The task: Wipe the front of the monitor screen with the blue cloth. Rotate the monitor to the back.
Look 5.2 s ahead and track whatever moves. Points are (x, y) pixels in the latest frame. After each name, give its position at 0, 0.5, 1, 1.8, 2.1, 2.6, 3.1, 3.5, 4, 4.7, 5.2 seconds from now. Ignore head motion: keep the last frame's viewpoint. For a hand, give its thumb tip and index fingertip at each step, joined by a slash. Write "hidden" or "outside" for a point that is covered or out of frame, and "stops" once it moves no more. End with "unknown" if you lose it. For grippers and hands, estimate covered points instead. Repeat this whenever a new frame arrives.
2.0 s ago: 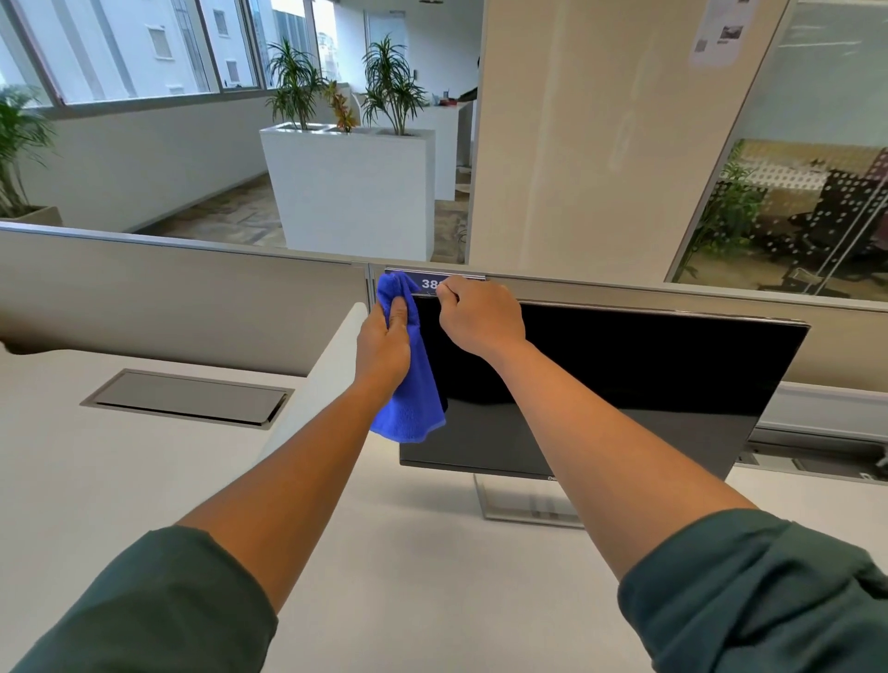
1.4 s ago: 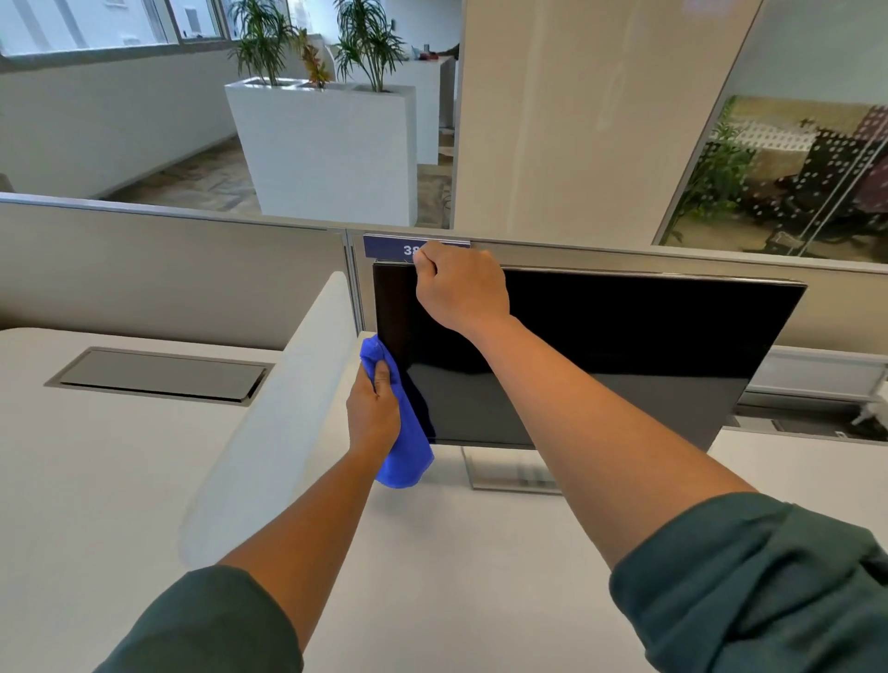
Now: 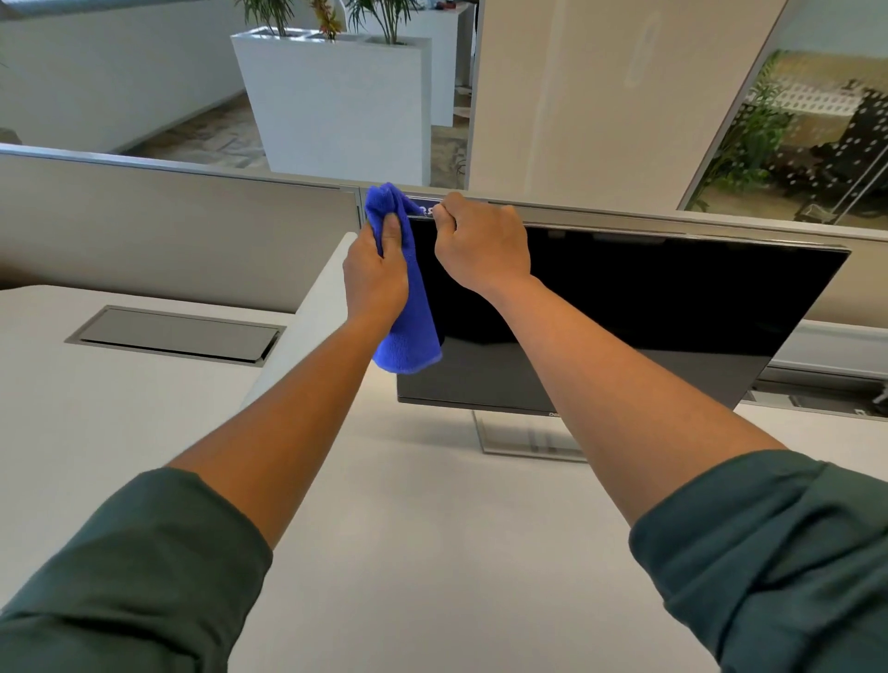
blue cloth: (409, 291) (413, 429) (410, 415) (410, 302) (414, 342) (408, 440) (413, 393) (412, 278) (464, 186) (768, 289) (799, 528)
left hand: (388, 216)/(399, 247) (394, 375)/(401, 392) (388, 356)/(397, 379) (383, 223)/(397, 253) (387, 272)/(403, 291) (390, 381)/(395, 397) (384, 325)/(399, 347) (391, 192)/(404, 226) (505, 116)/(509, 158) outside/(848, 216) outside/(839, 511)
right hand: (447, 201)/(447, 221) (445, 203)/(444, 222) (445, 203)/(444, 220) (445, 203)/(443, 220) (444, 203)/(442, 219) (444, 203)/(442, 221) (445, 203)/(443, 223) (444, 202)/(444, 220) (494, 162)/(497, 119) outside outside

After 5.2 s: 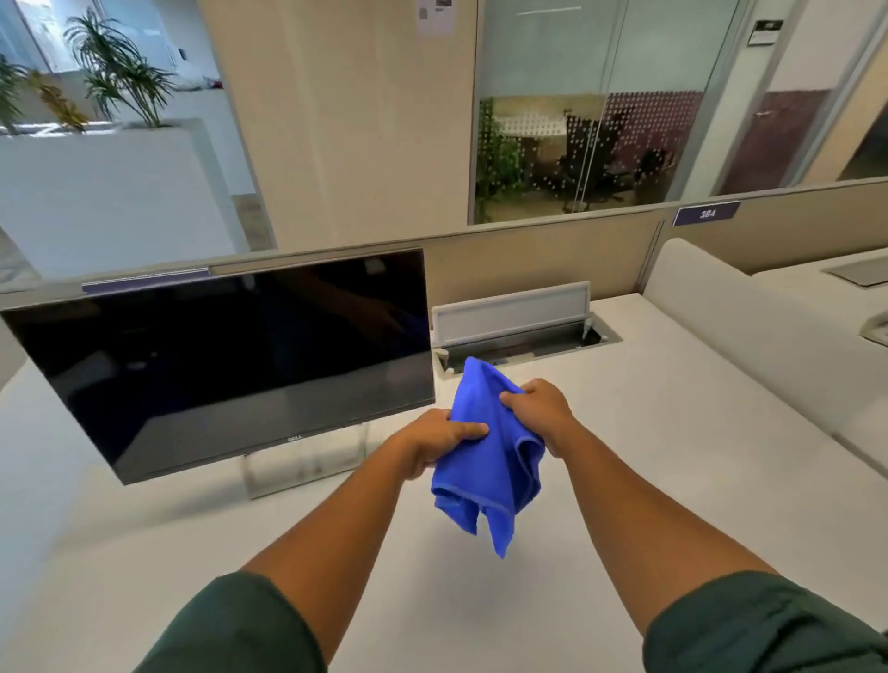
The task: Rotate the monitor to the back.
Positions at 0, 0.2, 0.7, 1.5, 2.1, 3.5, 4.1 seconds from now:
blue cloth: (488, 455) (514, 486) (505, 522) stops
black Dell monitor: (250, 364) (250, 364) (250, 364) (250, 364) (266, 360) (290, 384) (284, 423)
left hand: (493, 428)/(481, 432) (503, 471)/(498, 469) (491, 468)/(475, 456) (260, 340)/(245, 317) (185, 302)/(137, 276) (274, 283)/(176, 280) (258, 298)/(210, 285)
right hand: (505, 395)/(514, 402) (533, 441)/(536, 447) (528, 442)/(532, 435) (323, 334)/(327, 317) (291, 275)/(302, 254) (332, 285)/(331, 289) (280, 341)/(275, 340)

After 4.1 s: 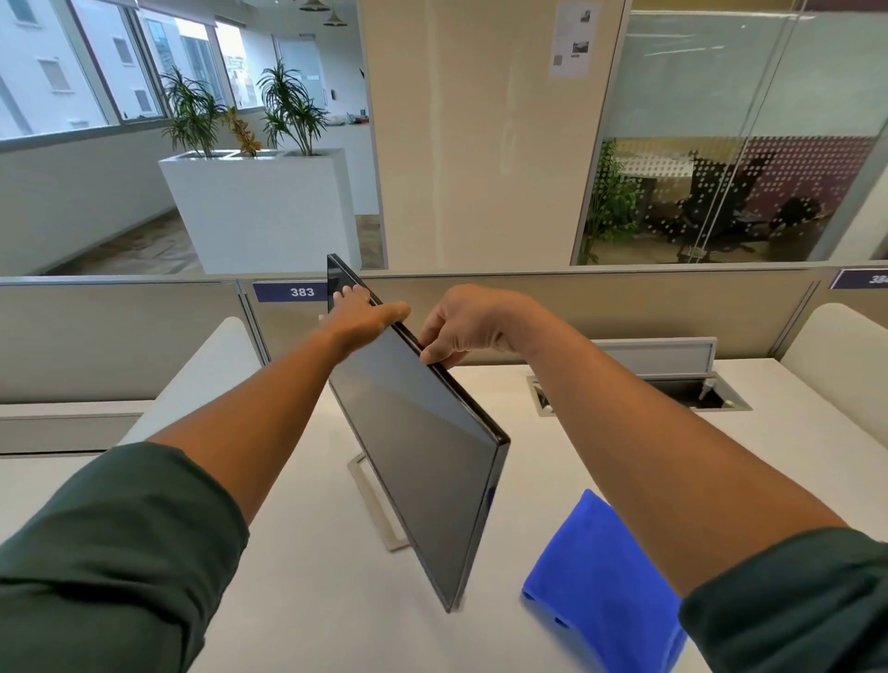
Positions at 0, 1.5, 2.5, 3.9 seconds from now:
black Dell monitor: (409, 430) (387, 430) (388, 392) (404, 374)
left hand: (405, 314)/(364, 297) (406, 369)/(391, 333) (316, 337)/(323, 350) (448, 352)/(458, 345)
right hand: (428, 356)/(423, 354) (383, 312)/(383, 311) (438, 302)/(428, 310) (526, 358)/(526, 355)

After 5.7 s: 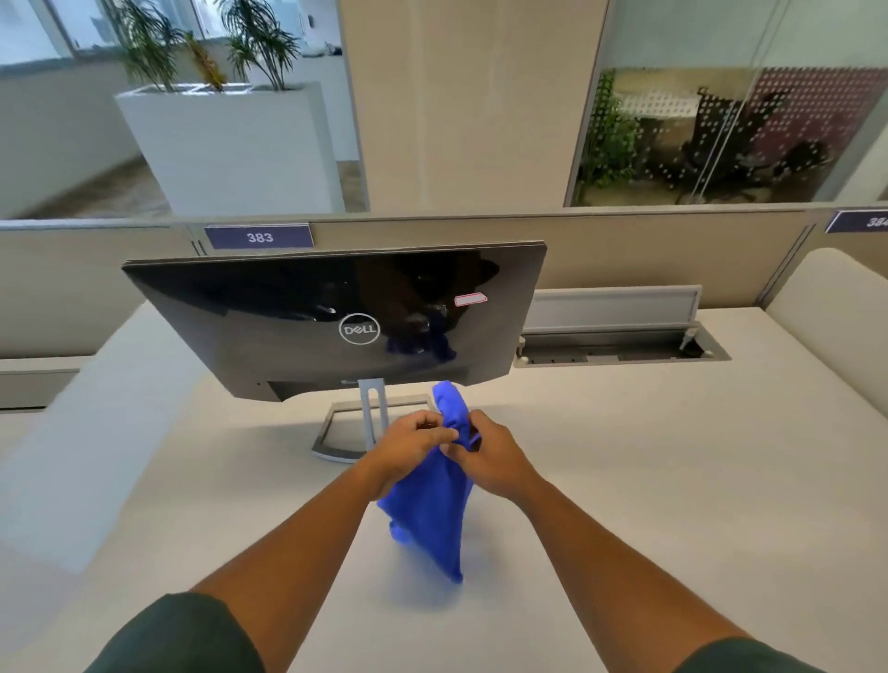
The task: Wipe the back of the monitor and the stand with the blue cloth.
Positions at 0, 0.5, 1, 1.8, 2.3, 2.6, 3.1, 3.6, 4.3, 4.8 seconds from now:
blue cloth: (433, 493) (255, 373) (139, 318) (154, 320) (231, 349) (142, 325) (279, 319) (100, 328) (280, 312) (387, 302)
left hand: (456, 428)/(455, 437) (196, 310)/(221, 321) (127, 246)/(166, 255) (132, 259)/(166, 259) (132, 259)/(165, 257) (133, 263)/(166, 263) (130, 258)/(168, 255) (134, 264)/(144, 279) (192, 242)/(199, 230) (316, 252)/(325, 238)
right hand: (441, 442)/(455, 437) (314, 358)/(323, 356) (202, 316)/(224, 311) (189, 320)/(175, 283) (276, 346)/(272, 317) (186, 318)/(172, 286) (358, 291)/(381, 271) (180, 306)/(160, 263) (363, 272)/(384, 237) (418, 283)/(438, 249)

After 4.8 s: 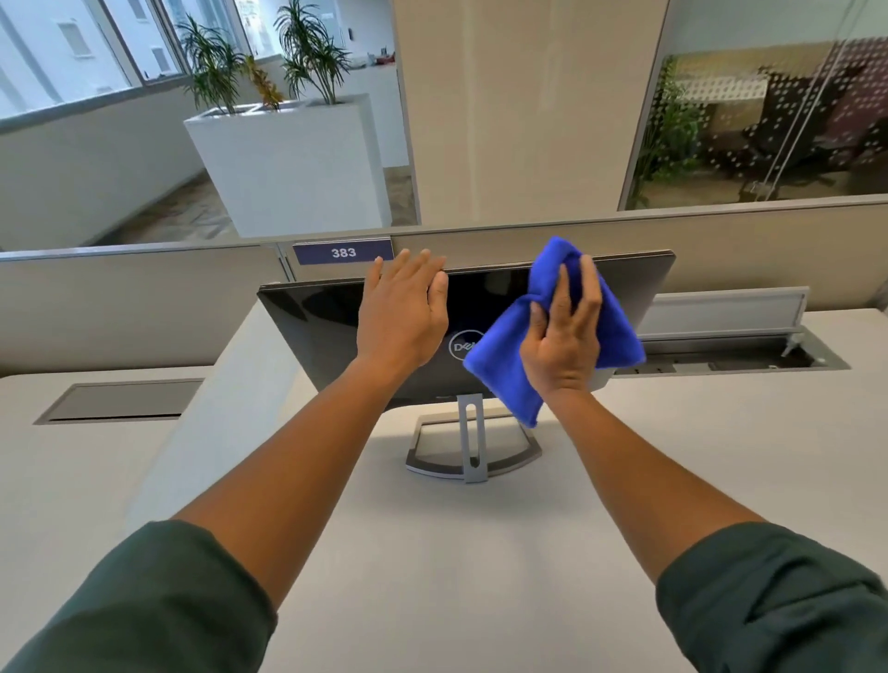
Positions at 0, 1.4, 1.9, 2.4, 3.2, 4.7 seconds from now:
blue cloth: (551, 330) (578, 331) (543, 365) (579, 349) (556, 397) (544, 359)
right hand: (534, 300)/(559, 265) (573, 297)/(584, 270) (550, 339)/(567, 326) (630, 323)/(643, 319) (573, 379)/(585, 369) (512, 348)/(502, 329)

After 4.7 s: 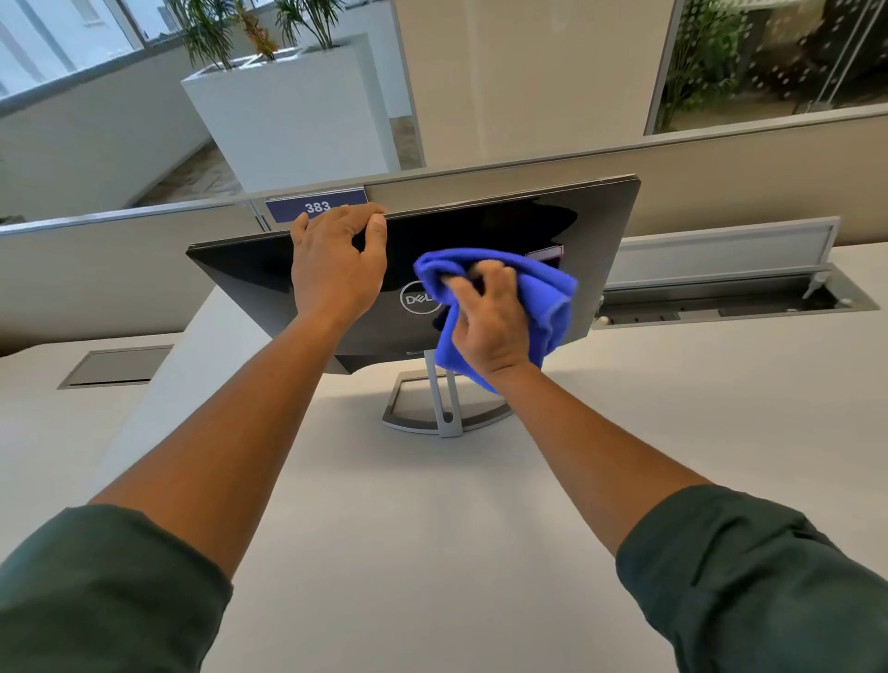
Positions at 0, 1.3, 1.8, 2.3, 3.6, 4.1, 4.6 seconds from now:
blue cloth: (502, 308) (506, 362) (547, 350) (525, 309) (328, 305) (347, 335) (363, 360)
left hand: (373, 211)/(383, 213) (372, 212)/(382, 212) (372, 212)/(381, 211) (373, 214)/(380, 211) (179, 256)/(231, 264) (187, 250)/(225, 264) (186, 250)/(217, 284)
right hand: (467, 297)/(456, 276) (520, 347)/(522, 342) (566, 328)/(572, 316) (469, 303)/(482, 280) (276, 323)/(256, 305) unknown

